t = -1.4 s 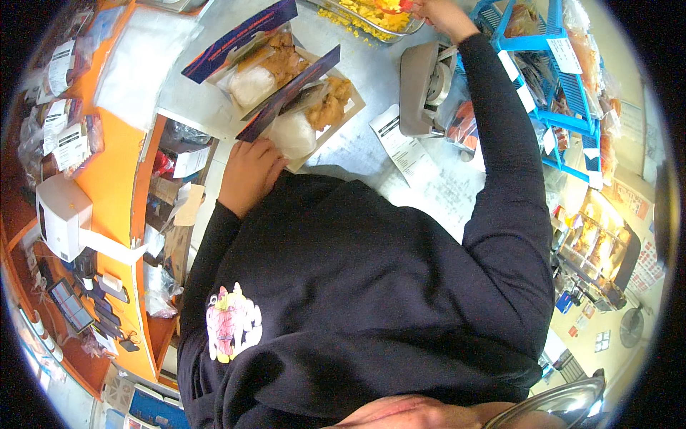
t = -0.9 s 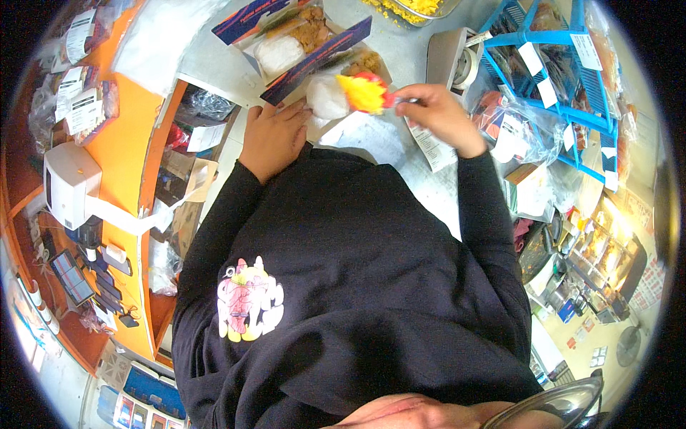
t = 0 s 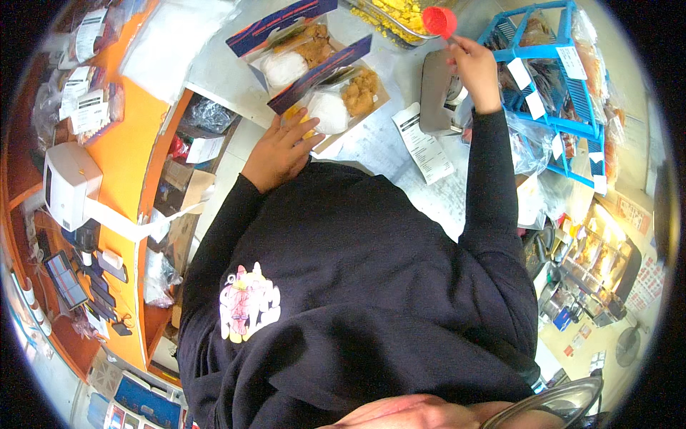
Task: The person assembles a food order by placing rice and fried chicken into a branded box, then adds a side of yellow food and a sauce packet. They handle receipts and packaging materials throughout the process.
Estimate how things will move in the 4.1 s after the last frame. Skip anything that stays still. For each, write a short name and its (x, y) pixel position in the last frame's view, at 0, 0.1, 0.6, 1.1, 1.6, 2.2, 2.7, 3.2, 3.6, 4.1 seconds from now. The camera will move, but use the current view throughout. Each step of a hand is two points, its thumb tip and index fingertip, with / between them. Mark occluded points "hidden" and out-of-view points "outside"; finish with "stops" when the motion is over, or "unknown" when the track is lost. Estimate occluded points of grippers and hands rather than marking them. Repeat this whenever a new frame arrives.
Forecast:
red plastic scoop: (439, 23) (442, 18) (410, 18) (390, 74) (344, 103) hidden hidden hidden hidden hidden
navy and orange takeout box with rice and chicken: (331, 100) (331, 100) (331, 100) (331, 100) (329, 103) (358, 121) (382, 154) (415, 172) (402, 168) (367, 156)
left hand: (301, 149)/(317, 132) (303, 148)/(321, 127) (323, 127)/(340, 105) (299, 140)/(276, 126) (300, 140)/(285, 122) (305, 167)/(316, 155) (314, 144)/(323, 137) (286, 224)/(288, 175) (319, 139)/(313, 115) (346, 99)/(329, 103)
right hand: (452, 48)/(447, 44) (451, 38)/(449, 36) (430, 27)/(429, 26) (412, 94)/(407, 86) (367, 129)/(361, 118) (355, 139)/(343, 122) (358, 210)/(356, 193) (407, 229)/(410, 215) (426, 205)/(399, 170) (406, 163)/(396, 161)

